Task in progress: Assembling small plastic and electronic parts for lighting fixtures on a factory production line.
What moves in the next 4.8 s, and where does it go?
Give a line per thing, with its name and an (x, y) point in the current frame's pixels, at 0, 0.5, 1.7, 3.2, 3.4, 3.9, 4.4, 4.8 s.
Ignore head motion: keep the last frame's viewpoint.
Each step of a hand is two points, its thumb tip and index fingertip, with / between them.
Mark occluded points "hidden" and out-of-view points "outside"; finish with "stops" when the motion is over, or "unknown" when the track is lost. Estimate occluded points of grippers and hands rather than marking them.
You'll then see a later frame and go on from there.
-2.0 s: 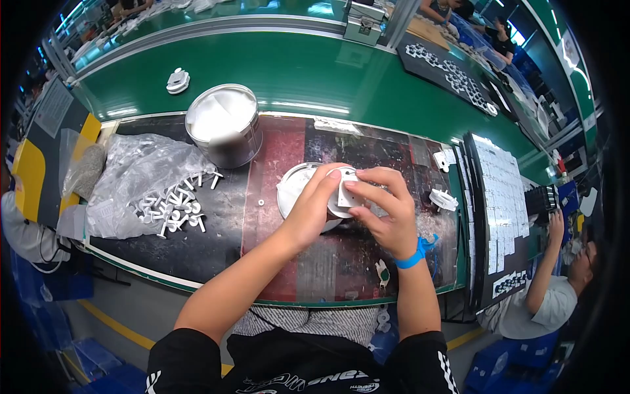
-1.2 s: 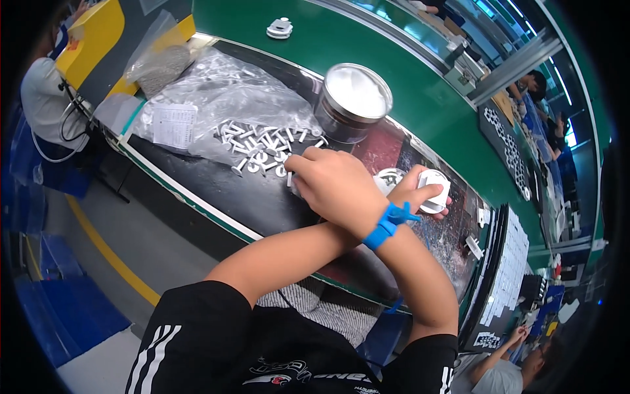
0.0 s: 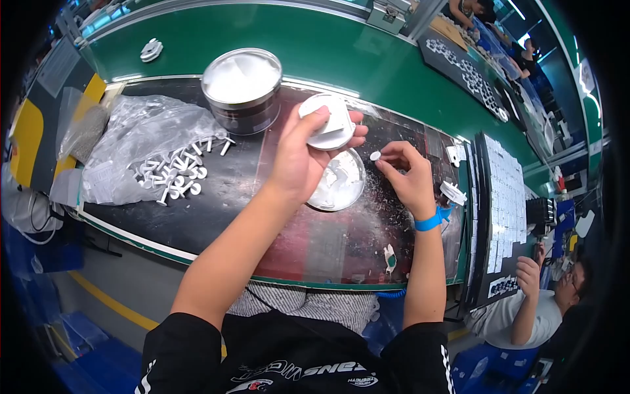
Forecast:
white flat-headed plastic pin: (376, 156) (367, 173) (383, 163) (365, 171) stops
left hand: (322, 107)/(332, 102) (320, 106)/(337, 104) (326, 111)/(340, 109) stops
right hand: (382, 163)/(386, 151) (381, 178)/(380, 172) (387, 166)/(384, 154) (378, 179)/(373, 171) (376, 184)/(372, 177) (376, 183)/(372, 176) (379, 176)/(378, 166) (377, 178)/(375, 167)

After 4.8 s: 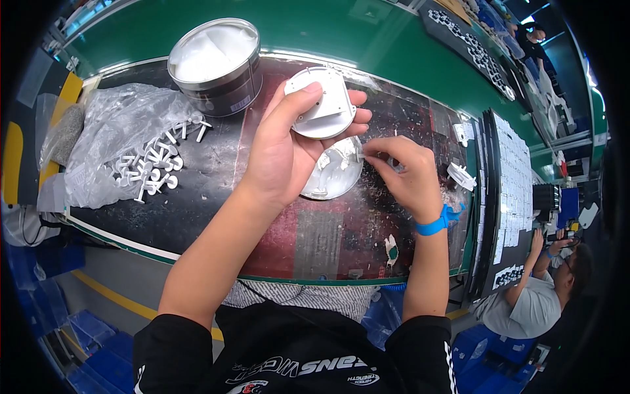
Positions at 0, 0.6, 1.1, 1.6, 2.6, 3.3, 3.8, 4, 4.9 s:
white round plastic housing with square plate: (320, 102) (320, 103) (319, 102) (319, 102) (323, 103) (341, 114) (374, 143) (396, 169) (393, 177)
white flat-headed plastic pin: (361, 155) (364, 154) (367, 156) (369, 158) (378, 157) (403, 133) (414, 132) (427, 129) (405, 135)
left hand: (312, 81)/(331, 79) (309, 83)/(340, 81) (310, 83)/(330, 79) (311, 83)/(331, 79) (309, 83)/(332, 81) (322, 99)/(337, 93) (359, 133)/(360, 122) (380, 167)/(380, 151) (382, 173)/(381, 165)
right hand: (375, 159)/(372, 146) (377, 159)/(375, 145) (380, 161)/(375, 143) (383, 164)/(377, 145) (387, 164)/(384, 147) (394, 142)/(397, 123) (401, 145)/(405, 121) (411, 143)/(420, 117) (397, 145)/(400, 125)

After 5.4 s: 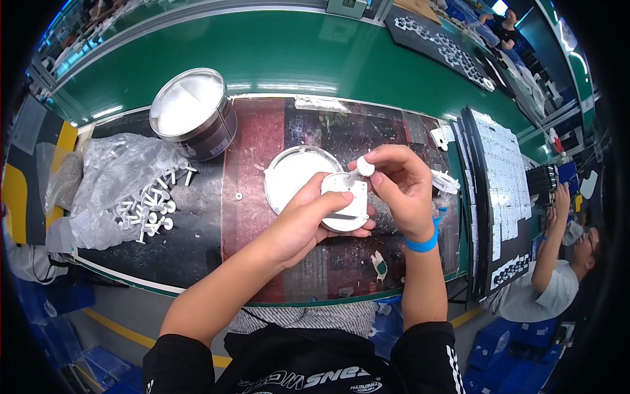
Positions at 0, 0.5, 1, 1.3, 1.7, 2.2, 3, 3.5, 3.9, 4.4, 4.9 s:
white round plastic housing with square plate: (344, 202) (341, 200) (338, 199) (339, 196) (323, 117) (317, 66) (275, 57) stops
white flat-headed plastic pin: (363, 168) (350, 176) (347, 174) (346, 174) (330, 94) (328, 52) (276, 47) (276, 47) (276, 47) (276, 47) hidden
white round plastic housing with center hole: (445, 182) (445, 182) (445, 182) (445, 182) (445, 182) (445, 182) (447, 183) (401, 175) (324, 193) (351, 306) (329, 323)
left hand: (351, 190)/(355, 183) (349, 192)/(350, 181) (349, 193)/(350, 181) (349, 194)/(352, 180) (337, 112)/(335, 102) (335, 61)/(319, 56) (442, 195)/(453, 164) (410, 161)/(409, 147) (300, 174)/(335, 152) (364, 308)/(383, 299) (338, 335)/(356, 333)
right hand: (372, 176)/(369, 160) (372, 176)/(355, 172) (370, 176)/(353, 174) (376, 159)/(367, 141) (382, 136)/(378, 128) (372, 141)/(366, 133) (351, 139)/(353, 138) (362, 146)/(350, 138) (372, 149)/(365, 149) (374, 156)/(364, 152) (193, 231)/(175, 220)

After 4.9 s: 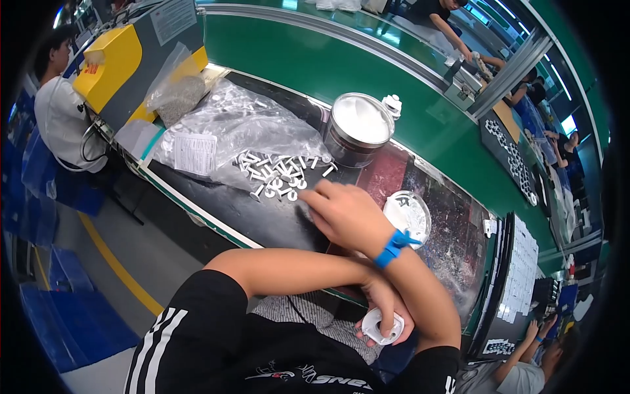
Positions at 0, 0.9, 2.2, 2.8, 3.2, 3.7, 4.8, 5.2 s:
white round plastic housing with center hole: (383, 326) (399, 314) (423, 263) (410, 256) (420, 264) (423, 217) (404, 200) (412, 212)
white flat-headed plastic pin: hidden (445, 193) (430, 215) (430, 215) (430, 215) hidden hidden hidden
white square plate with black ring: (492, 347) (492, 347) (492, 347) (487, 349) (489, 343) (442, 242) (424, 214) (444, 217)
left hand: (386, 337)/(395, 342) (401, 329)/(412, 329) (429, 236)/(433, 253) (419, 227)/(422, 242) (426, 246)/(428, 248) (426, 227)/(423, 196) (412, 209)/(405, 183) (411, 198)/(415, 194)
right hand: (320, 212)/(311, 197) (450, 195)/(446, 203) (485, 332)/(489, 329) (484, 349)/(490, 349) (485, 342)/(491, 342) (438, 250)/(451, 236) (422, 234)/(441, 200) (438, 232)/(461, 207)

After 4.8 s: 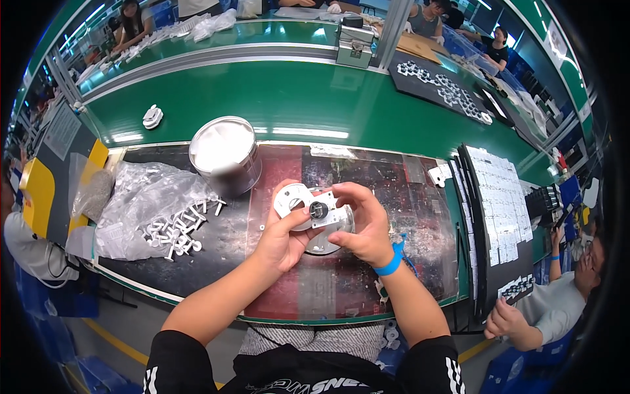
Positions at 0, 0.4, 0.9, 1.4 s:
white round plastic housing with center hole: (294, 205) (311, 213) stops
white square plate with black ring: (322, 210) (346, 204) (318, 212) (316, 210)
left hand: (308, 210)/(295, 183) (302, 198)/(313, 189) (300, 192)/(316, 186) (297, 194)/(316, 186)
right hand: (327, 233)/(336, 185) (344, 224)/(365, 182) (328, 230)/(324, 213) (326, 229)/(320, 212)

